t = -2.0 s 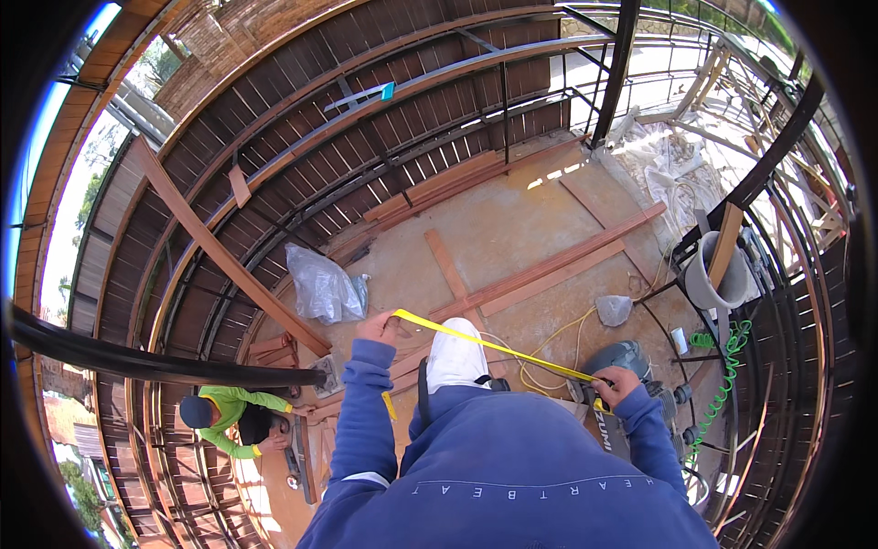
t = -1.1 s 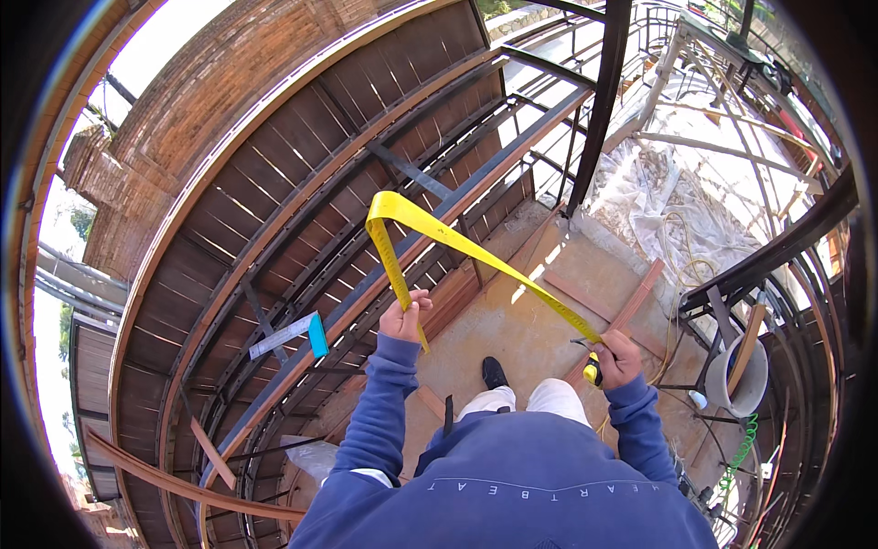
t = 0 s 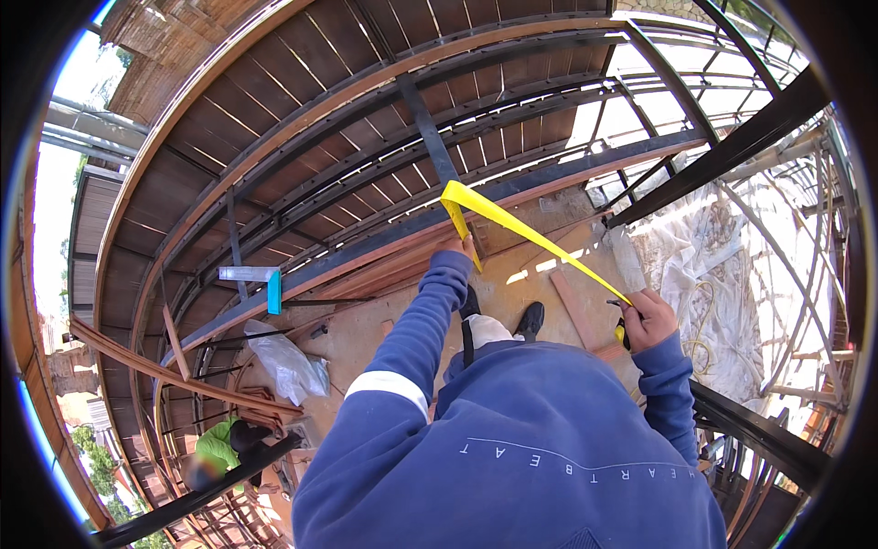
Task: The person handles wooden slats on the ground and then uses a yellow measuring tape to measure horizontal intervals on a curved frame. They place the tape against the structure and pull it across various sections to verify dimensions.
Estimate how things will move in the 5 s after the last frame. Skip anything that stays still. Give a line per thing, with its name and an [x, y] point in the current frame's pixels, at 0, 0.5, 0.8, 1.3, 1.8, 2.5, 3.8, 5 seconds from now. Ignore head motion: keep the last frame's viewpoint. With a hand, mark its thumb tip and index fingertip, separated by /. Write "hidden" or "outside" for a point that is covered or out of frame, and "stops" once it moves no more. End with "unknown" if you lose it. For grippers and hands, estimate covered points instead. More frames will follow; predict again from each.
yellow tape measure: [623, 332] [626, 321] [628, 322] [623, 325] [619, 325] [618, 325] [601, 329] [599, 327]

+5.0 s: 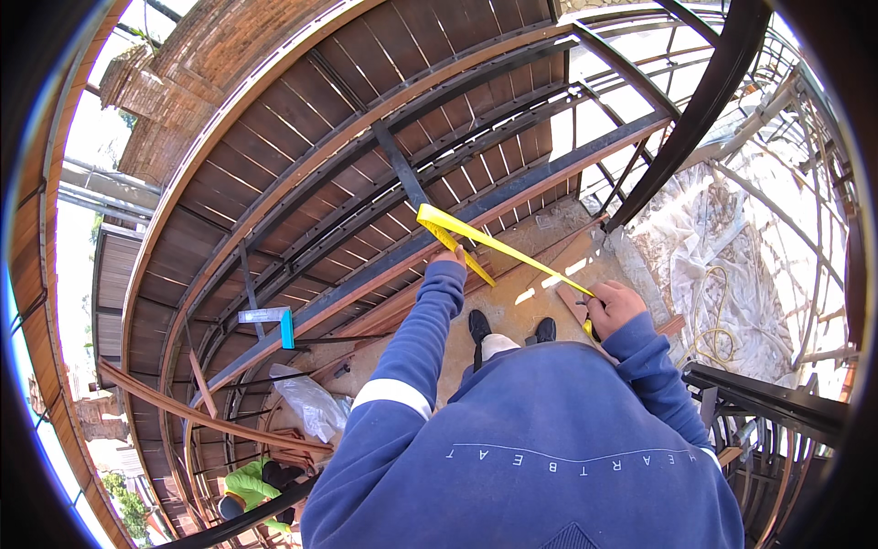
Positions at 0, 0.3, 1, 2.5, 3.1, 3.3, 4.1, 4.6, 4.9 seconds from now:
yellow tape measure: [589, 327] [590, 327] [598, 335] [401, 345] [385, 137] [386, 132] [391, 267] [446, 256] [444, 221]
left hand: [461, 246]/[450, 258] [460, 246]/[449, 258] [455, 258]/[447, 268] [350, 439]/[329, 434] [454, 410]/[447, 410] [489, 415]/[483, 416] [391, 306]/[379, 303] [428, 509]/[432, 505] [446, 486]/[442, 503]
right hand: [593, 299]/[593, 300] [593, 301]/[590, 298] [602, 309]/[601, 308] [393, 352]/[375, 324] [369, 138]/[371, 123] [370, 134]/[370, 120] [391, 270]/[368, 265] [453, 236]/[441, 236] [439, 187]/[436, 184]

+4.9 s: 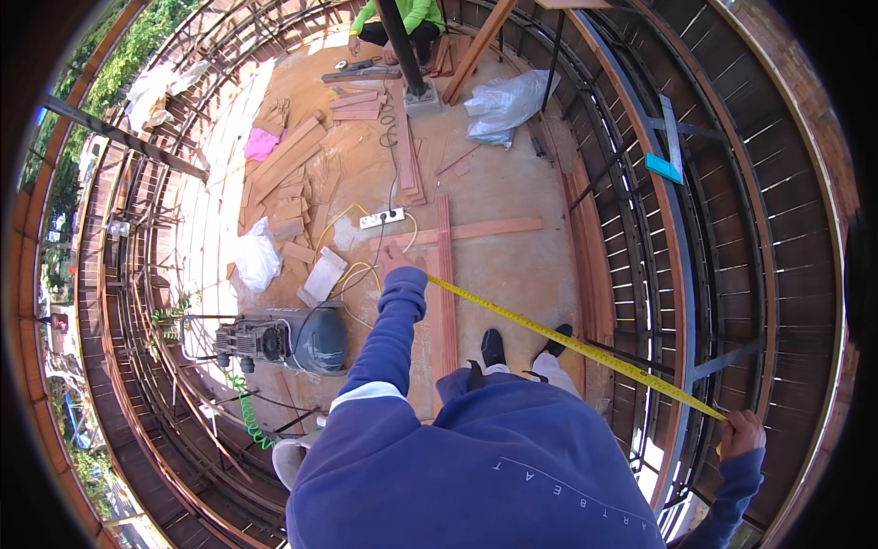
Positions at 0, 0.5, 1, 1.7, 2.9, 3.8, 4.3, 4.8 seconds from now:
yellow tape measure: [722, 443] [723, 426] [756, 507] [696, 468] [706, 459] [712, 459] stops
left hand: [421, 262]/[397, 250] [687, 402]/[686, 395] [613, 303]/[613, 298] [642, 327]/[635, 321] [655, 314]/[651, 310] stops
right hand: [729, 426]/[731, 423] [727, 430]/[735, 418] [772, 488]/[777, 474] [719, 457]/[719, 450] [730, 442]/[730, 437] [734, 441]/[733, 435] stops

